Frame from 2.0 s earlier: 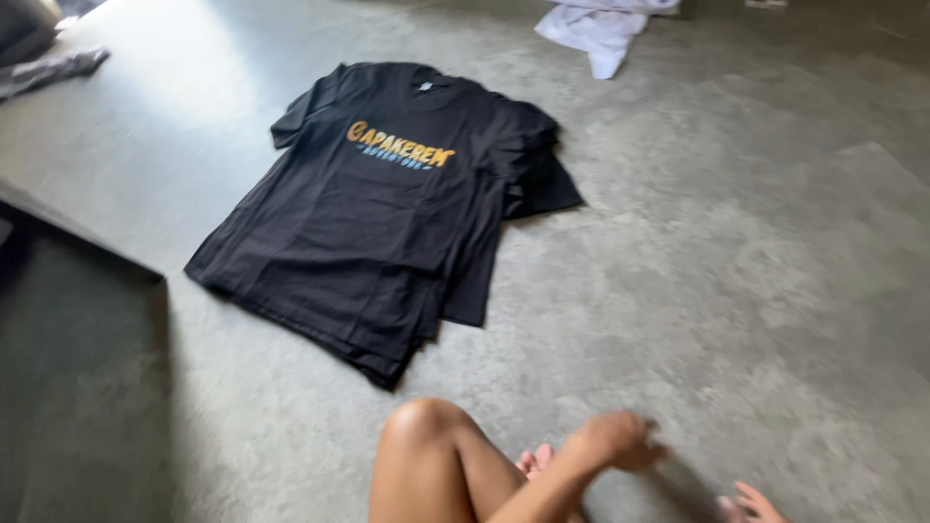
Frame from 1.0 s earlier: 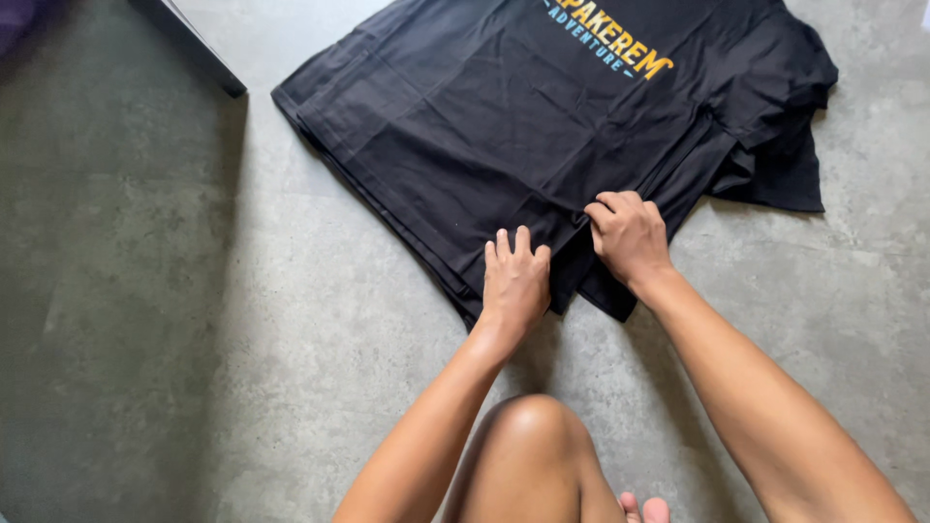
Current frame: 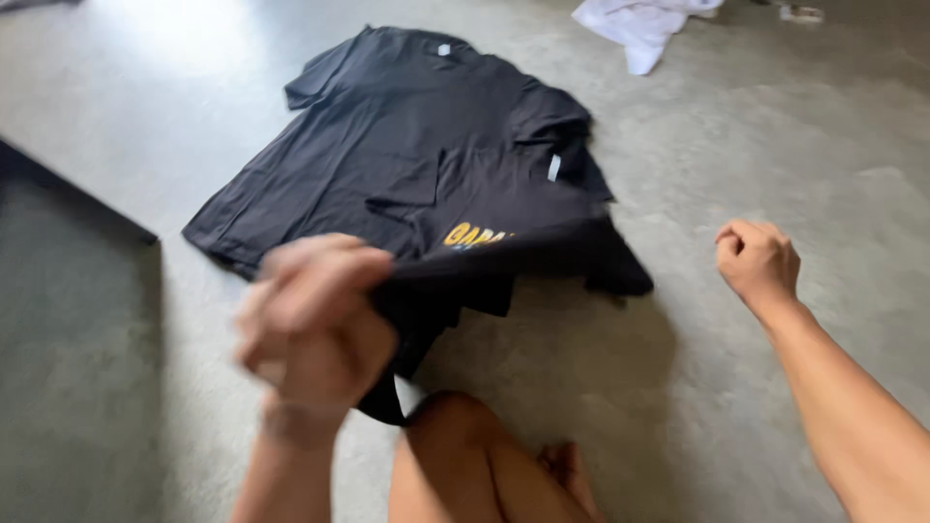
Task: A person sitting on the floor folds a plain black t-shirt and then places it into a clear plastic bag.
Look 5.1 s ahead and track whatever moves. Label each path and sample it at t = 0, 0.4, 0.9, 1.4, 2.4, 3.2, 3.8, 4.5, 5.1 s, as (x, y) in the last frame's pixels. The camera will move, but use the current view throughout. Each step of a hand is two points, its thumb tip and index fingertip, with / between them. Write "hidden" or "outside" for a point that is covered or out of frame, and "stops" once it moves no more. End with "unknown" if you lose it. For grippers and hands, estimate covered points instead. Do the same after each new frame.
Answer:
black t-shirt with colorful print: (472, 254) (648, 392) outside (848, 434) (733, 387) (705, 362) (740, 372) (759, 409) (761, 391)
left hand: (341, 280)/(368, 265) outside (839, 424)/(868, 405) (733, 179)/(714, 168) (538, 342)/(521, 322) (551, 343)/(533, 311) (559, 348)/(535, 317) (568, 366)/(543, 326) (564, 366)/(540, 326)
right hand: (738, 243)/(721, 245) (610, 418)/(630, 368) outside outside outside (778, 465)/(810, 456) outside outside outside

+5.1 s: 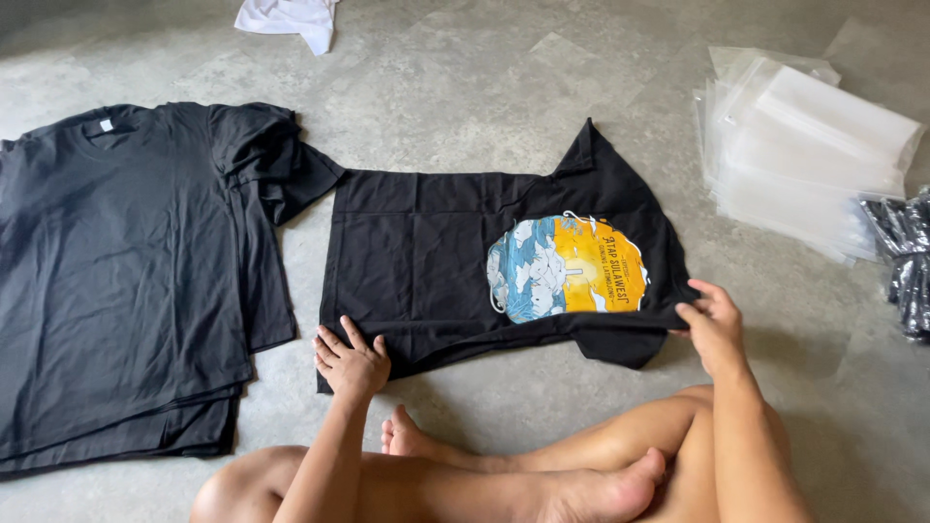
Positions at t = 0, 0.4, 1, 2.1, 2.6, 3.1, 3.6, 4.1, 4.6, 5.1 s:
black t-shirt with colorful print: (501, 264) (512, 272) (505, 273) (507, 237) (510, 233) (512, 219) (511, 222) (514, 228) (518, 221) (513, 227)
left hand: (380, 338)/(342, 319) (381, 337)/(341, 318) (418, 251)/(392, 226) (429, 189)/(401, 162) (431, 185)/(397, 164) (413, 266)/(403, 241) (608, 321)/(596, 325) (601, 341)/(582, 346) (398, 341)/(378, 307) (358, 347)/(349, 316)
right hand: (680, 304)/(688, 282) (712, 332)/(703, 316) (585, 241)/(597, 216) (530, 144)/(532, 123) (570, 199)/(572, 180) (659, 285)/(696, 280) (661, 324)/(680, 334) (669, 326)/(681, 330) (596, 308)/(614, 282) (626, 298)/(636, 280)

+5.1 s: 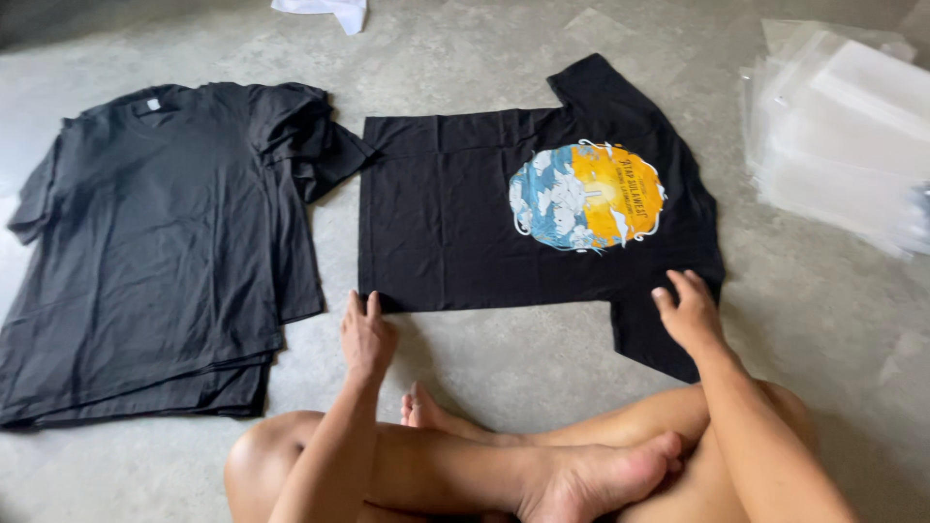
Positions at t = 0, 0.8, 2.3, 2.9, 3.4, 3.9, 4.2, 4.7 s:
black t-shirt with colorful print: (541, 211) (542, 221) (529, 223) (534, 222) (538, 229) (544, 240) (540, 241) (545, 235)
left hand: (383, 324)/(374, 293) (366, 317)/(379, 316) (360, 294)/(341, 276) (349, 296)/(337, 286) (350, 307)/(341, 295) (501, 278)/(498, 266) (612, 232)/(599, 216) (619, 226)/(620, 219)
right hand: (656, 287)/(667, 270) (754, 333)/(727, 323) (717, 273)/(731, 273) (727, 276)/(731, 274) (736, 292)/(738, 280) (689, 241)/(706, 236) (682, 226)/(692, 220) (693, 210)/(691, 195)

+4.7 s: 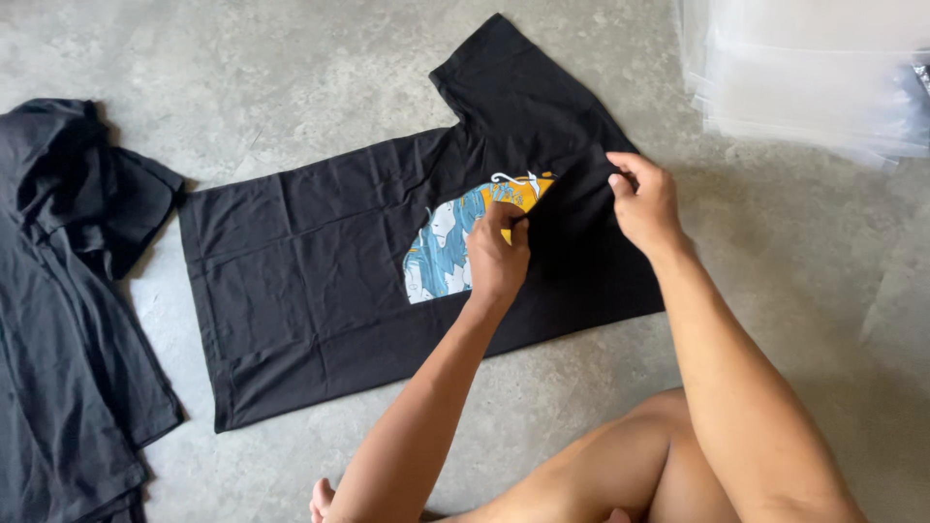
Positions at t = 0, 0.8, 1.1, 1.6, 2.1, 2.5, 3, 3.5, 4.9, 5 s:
black t-shirt with colorful print: (433, 254) (440, 264) (444, 263) (448, 262) (456, 261) (443, 266) (437, 267) (436, 257) (447, 289) (437, 284)
left hand: (522, 221)/(520, 216) (543, 319)/(550, 317) (543, 318)/(551, 321) (542, 330)/(552, 310) (548, 332)/(558, 310) (473, 327)/(449, 288) (262, 383)/(218, 354) (235, 402)/(217, 412) (180, 242)/(181, 222) (165, 241)/(171, 237)
right hand: (613, 174)/(607, 154) (644, 253)/(651, 250) (628, 231)/(648, 224) (633, 229)/(643, 221) (652, 220)/(666, 206) (509, 298)/(531, 248) (509, 298)/(527, 247) (659, 263)/(704, 267) (543, 62)/(564, 58) (569, 62)/(581, 65)

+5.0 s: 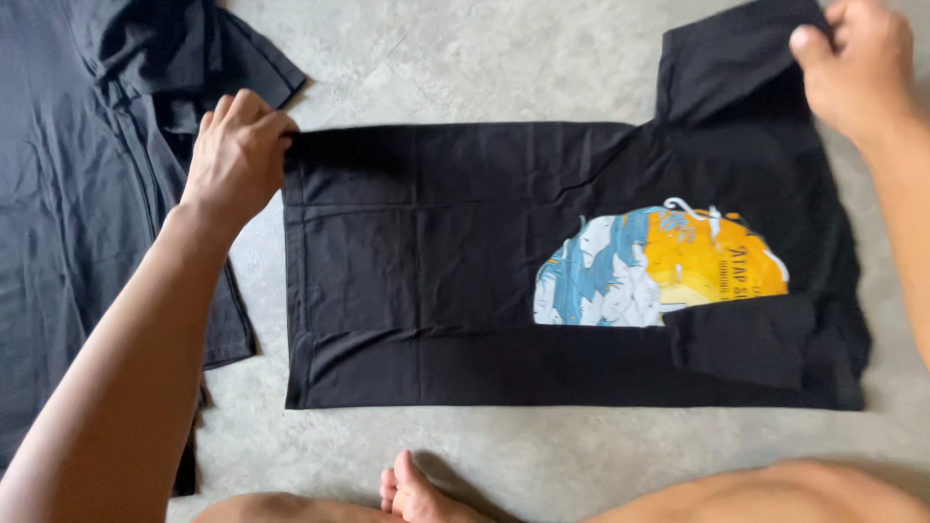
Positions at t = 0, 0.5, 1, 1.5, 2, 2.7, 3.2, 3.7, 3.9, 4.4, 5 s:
black t-shirt with colorful print: (570, 261) (561, 309) (560, 303) (540, 298) (554, 304) (576, 302) (582, 301) (576, 302) (572, 298) (572, 299) (562, 291)
left hand: (282, 135)/(289, 131) (272, 289)/(293, 282) (359, 308)/(352, 287) (686, 269)/(676, 263) (526, 240)/(506, 204) (580, 267)/(586, 212) (355, 239)/(346, 196) (405, 283)/(379, 238) (397, 279)/(363, 236) (361, 277)/(344, 237) (286, 249)/(264, 233)
right hand: (803, 36)/(817, 43) (802, 339)/(805, 310) (791, 301)/(800, 279) (789, 276)/(806, 236) (773, 256)/(781, 215) (631, 253)/(648, 199) (628, 257)/(649, 200) (637, 250)/(640, 201) (699, 243)/(715, 197) (741, 264)/(772, 213) (357, 394)/(336, 371)

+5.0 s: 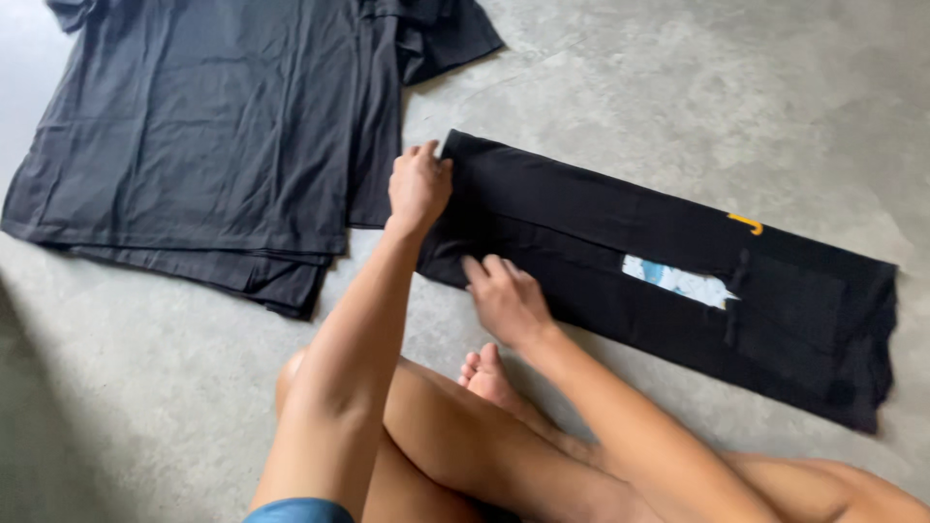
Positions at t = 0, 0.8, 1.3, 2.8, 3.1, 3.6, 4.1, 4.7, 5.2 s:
black t-shirt with colorful print: (654, 276) (690, 286) (739, 306) (739, 315) (768, 326) (751, 329) (737, 322) (750, 316) (741, 309)
left hand: (448, 164)/(436, 146) (537, 118)/(539, 101) (883, 199)/(873, 201) (725, 327)/(726, 275) (716, 288)/(732, 239) (706, 280)/(706, 234) (706, 277)/(704, 230) (705, 342)/(701, 295) (690, 324)/(688, 282)
right hand: (472, 290)/(467, 263) (517, 276)/(508, 260) (863, 378)/(890, 346) (810, 349)/(873, 348) (727, 296)/(760, 257) (747, 264)/(764, 231) (887, 312)/(927, 291) (715, 336)/(734, 296) (829, 344)/(864, 329)

